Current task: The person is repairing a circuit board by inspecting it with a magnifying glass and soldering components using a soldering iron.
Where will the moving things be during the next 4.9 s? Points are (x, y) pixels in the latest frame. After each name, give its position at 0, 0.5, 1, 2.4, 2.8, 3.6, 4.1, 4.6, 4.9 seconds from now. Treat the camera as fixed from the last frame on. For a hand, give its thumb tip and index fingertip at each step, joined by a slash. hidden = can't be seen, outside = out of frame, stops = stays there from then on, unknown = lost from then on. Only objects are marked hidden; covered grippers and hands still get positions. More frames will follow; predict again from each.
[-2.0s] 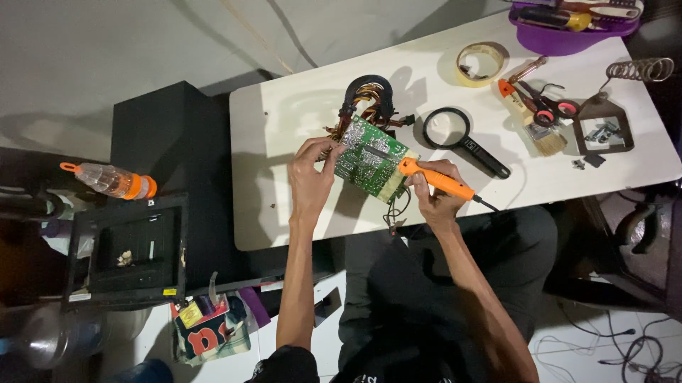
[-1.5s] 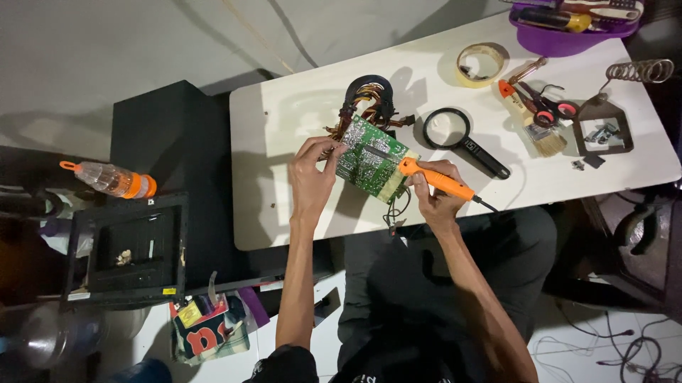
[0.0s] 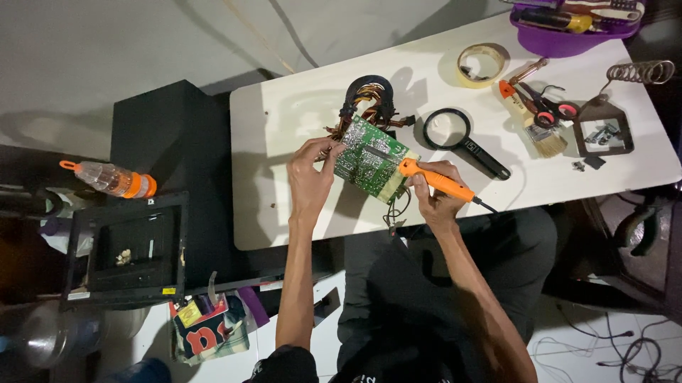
orange soldering iron: (426, 176) (427, 176) (427, 176) (458, 170) (499, 185) (520, 192) (520, 192) (503, 196) (489, 189)
short piece of solder wire: (343, 146) (344, 146) (344, 146) (339, 147) (309, 170) stops
left hand: (341, 145)/(338, 146) (342, 146)/(341, 146) (343, 145)/(341, 148) (339, 148)/(336, 149) (305, 176)/(306, 175) (300, 177)/(302, 179) (302, 176)/(307, 181) (301, 177)/(304, 177) (302, 177)/(304, 176)
right hand: (415, 172)/(419, 167) (415, 172)/(420, 167) (413, 171)/(417, 167) (466, 166)/(463, 165) (514, 182)/(501, 181) (537, 192)/(524, 183) (533, 193)/(524, 180) (512, 202)/(508, 188) (497, 196)/(493, 181)

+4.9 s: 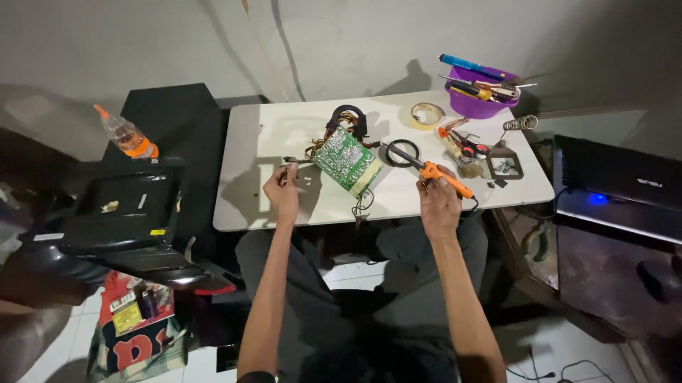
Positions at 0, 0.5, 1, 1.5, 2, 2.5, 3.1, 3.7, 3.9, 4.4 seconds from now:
orange soldering iron: (436, 173) (438, 169) (428, 164) (403, 158) (396, 155) (392, 165) (389, 164) (393, 163) (394, 162) (403, 151)
short piece of solder wire: (297, 165) (298, 164) (297, 162) (302, 157) (308, 142) (321, 137) (316, 133) (312, 140) (312, 143) (311, 145)
left hand: (293, 168)/(294, 169) (293, 166)/(295, 168) (294, 162)/(295, 164) (297, 159)/(293, 156) (302, 139)/(304, 141) (316, 138)/(316, 136) (310, 135)/(314, 131) (305, 148)/(309, 137) (310, 148)/(308, 141) (306, 148)/(307, 144)
right hand: (441, 178)/(438, 168) (443, 174)/(445, 173) (433, 167)/(434, 164) (403, 158)/(409, 154) (398, 154)/(403, 155) (389, 163)/(398, 163) (385, 161)/(393, 162) (392, 160)/(399, 162) (394, 160)/(402, 162) (403, 151)/(409, 151)

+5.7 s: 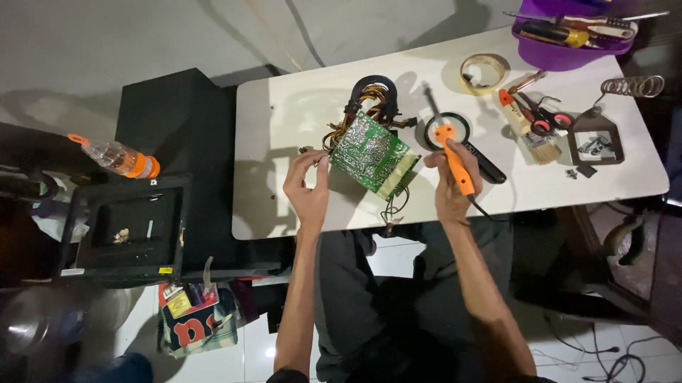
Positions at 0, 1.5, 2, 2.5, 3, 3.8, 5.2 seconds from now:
orange soldering iron: (450, 147) (417, 166) (417, 166) (419, 166) (466, 153) (490, 142) (427, 174)
black magnifying glass: (462, 144) (389, 167) (388, 166) (389, 164) (436, 148) (467, 149) (470, 148)
short piece of solder wire: (329, 154) (323, 157) (323, 156) (324, 157) (323, 157) (322, 156) (347, 144)
left hand: (323, 157)/(324, 151) (319, 159)/(318, 157) (319, 159)/(319, 156) (319, 160)/(319, 159) (316, 160)/(319, 156) (317, 162)/(318, 157) (344, 150)/(345, 146)
right hand: (441, 156)/(449, 142) (389, 171)/(402, 180) (387, 179)/(394, 174) (389, 178)/(396, 169) (431, 159)/(444, 160) (469, 156)/(478, 147) (421, 170)/(426, 168)

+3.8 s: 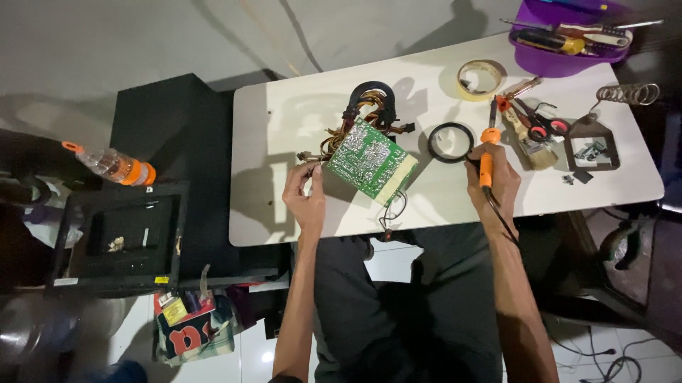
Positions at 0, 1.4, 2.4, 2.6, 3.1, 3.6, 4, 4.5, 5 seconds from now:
orange soldering iron: (489, 147) (427, 180) stops
short piece of solder wire: (322, 162) (347, 149) stops
left hand: (317, 167)/(317, 162) (344, 156)/(345, 152) stops
right hand: (468, 162)/(478, 152) (422, 176)/(426, 173) stops

